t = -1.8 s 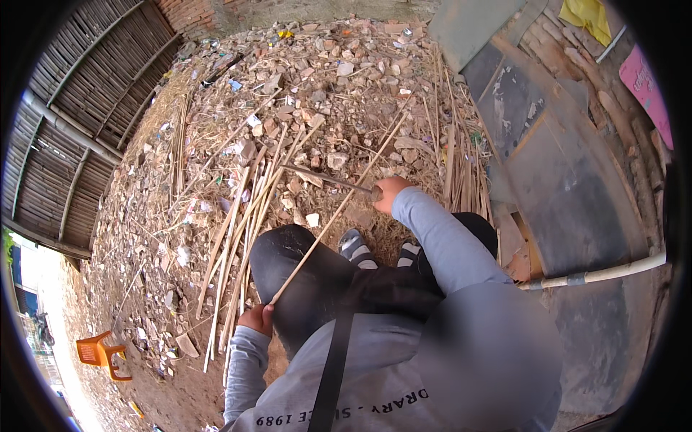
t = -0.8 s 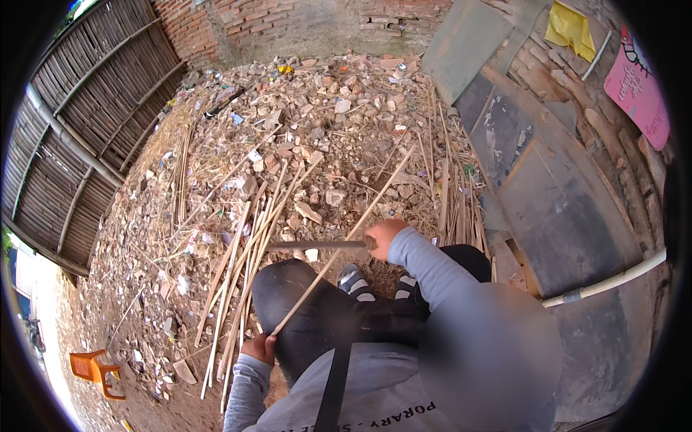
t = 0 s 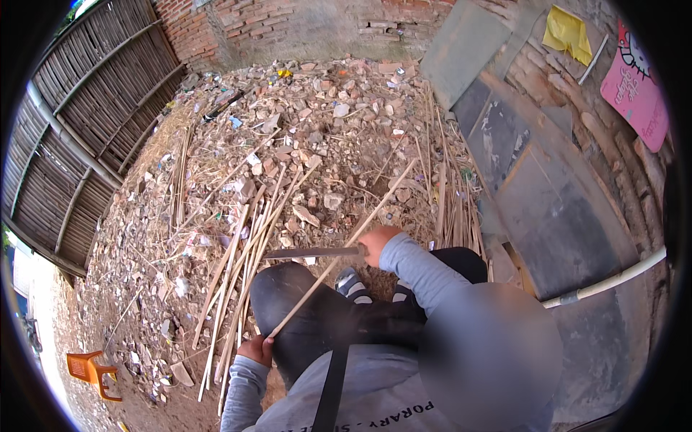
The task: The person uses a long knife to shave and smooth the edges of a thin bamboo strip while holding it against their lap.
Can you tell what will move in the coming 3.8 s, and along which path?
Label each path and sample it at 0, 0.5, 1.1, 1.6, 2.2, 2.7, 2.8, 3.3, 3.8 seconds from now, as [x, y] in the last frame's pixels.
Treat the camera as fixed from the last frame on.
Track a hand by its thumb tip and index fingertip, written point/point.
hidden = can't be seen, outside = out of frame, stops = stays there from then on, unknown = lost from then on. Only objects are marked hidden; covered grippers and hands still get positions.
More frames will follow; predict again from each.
long knife: [316, 253] [337, 224] [336, 218] [324, 233] [333, 220] [322, 230] [314, 243] [332, 217] [332, 209]
right hand: [370, 254]/[370, 244] [374, 245]/[376, 238] [378, 237]/[379, 231] [374, 247]/[373, 239] [375, 243]/[376, 237] [371, 248]/[372, 239] [371, 250]/[370, 240] [376, 239]/[377, 233] [375, 236]/[376, 229]

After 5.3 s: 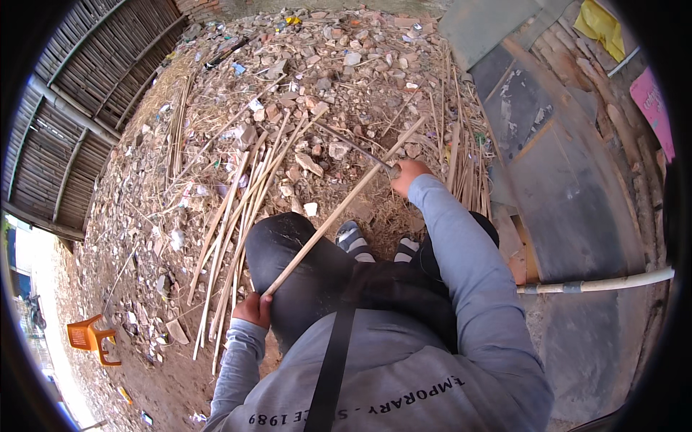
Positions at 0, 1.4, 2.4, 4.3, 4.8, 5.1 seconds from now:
long knife: [356, 147] [314, 184] [332, 180] [336, 148] [328, 152] [322, 171]
thin bamboo strip: [344, 205] [341, 197] [342, 194] [333, 194] stops
right hand: [393, 180]/[396, 175] [369, 202]/[372, 193] [374, 197]/[379, 190] [377, 184]/[386, 170] [376, 187]/[384, 174] [373, 195]/[378, 184]

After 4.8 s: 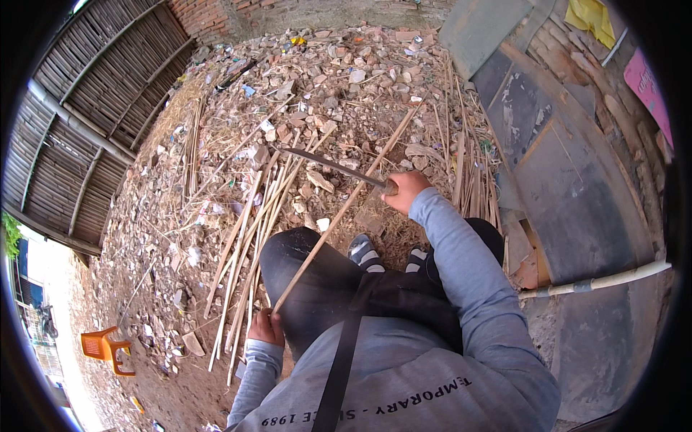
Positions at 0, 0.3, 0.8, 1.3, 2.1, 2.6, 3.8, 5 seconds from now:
long knife: [337, 167] [333, 185] [338, 186] [354, 165] [339, 192] [333, 194] stops
right hand: [384, 198]/[392, 186] [382, 207]/[386, 196] [385, 207]/[388, 196] [393, 195]/[396, 190] [383, 214]/[385, 205] stops

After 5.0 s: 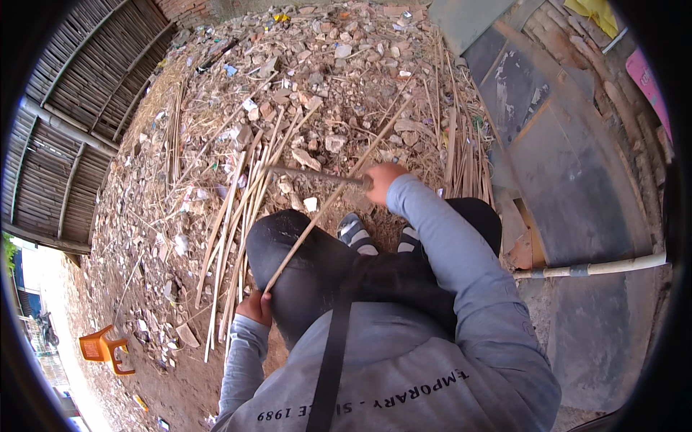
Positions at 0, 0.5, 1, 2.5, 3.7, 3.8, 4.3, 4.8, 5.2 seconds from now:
long knife: [319, 176] [341, 153] [340, 145] [321, 159] [311, 178] [310, 179] [307, 189] [310, 185] [314, 175]
right hand: [371, 190]/[372, 185] [379, 180]/[380, 173] [381, 173]/[383, 164] [371, 186]/[371, 175] [366, 192]/[368, 184] [365, 192]/[368, 185] [362, 195]/[366, 192] [368, 197]/[370, 188] [368, 193]/[369, 184]

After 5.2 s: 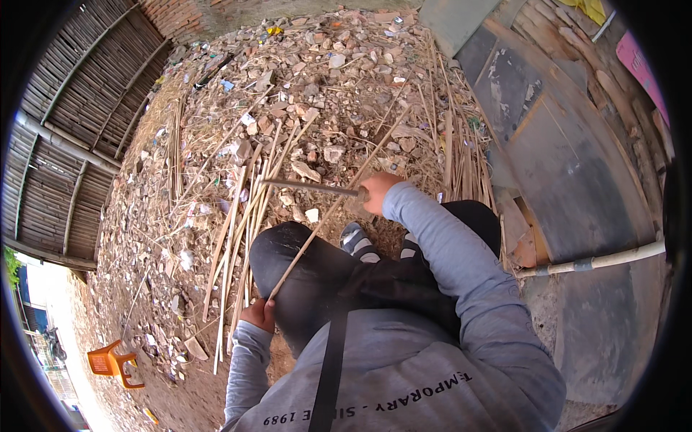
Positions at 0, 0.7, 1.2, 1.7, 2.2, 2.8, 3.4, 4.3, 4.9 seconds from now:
long knife: [314, 187] [307, 197] [310, 190] [316, 180] [316, 180] [312, 191] [342, 154] [324, 164] [315, 186]
right hand: [367, 202]/[368, 193] [362, 204]/[365, 200] [367, 203]/[366, 192] [370, 199]/[371, 188] [370, 202]/[370, 187] [368, 203]/[368, 195] [380, 182]/[382, 176] [373, 193]/[371, 182] [374, 198]/[375, 190]

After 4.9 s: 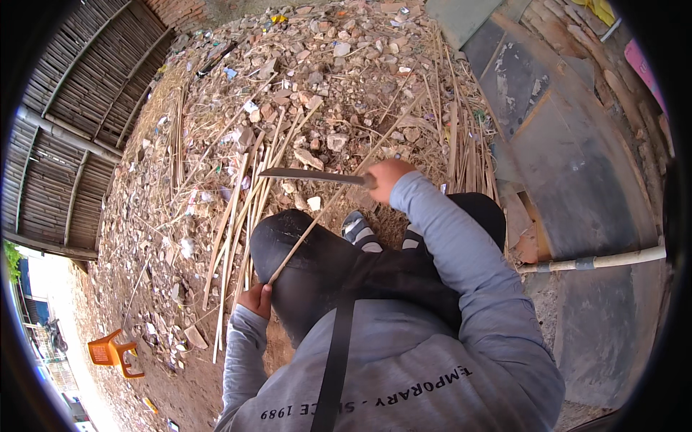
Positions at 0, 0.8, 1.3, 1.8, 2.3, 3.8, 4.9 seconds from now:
long knife: [316, 175] [308, 191] [318, 144] [317, 159] [322, 151] [310, 172] [308, 179]
thin bamboo strip: [343, 187] [332, 195] [325, 181] stops
right hand: [375, 187]/[376, 179] [365, 197]/[365, 190] [367, 179]/[372, 166] [366, 178]/[376, 164] [368, 176]/[373, 167] [361, 194]/[362, 181] [366, 191]/[366, 179]

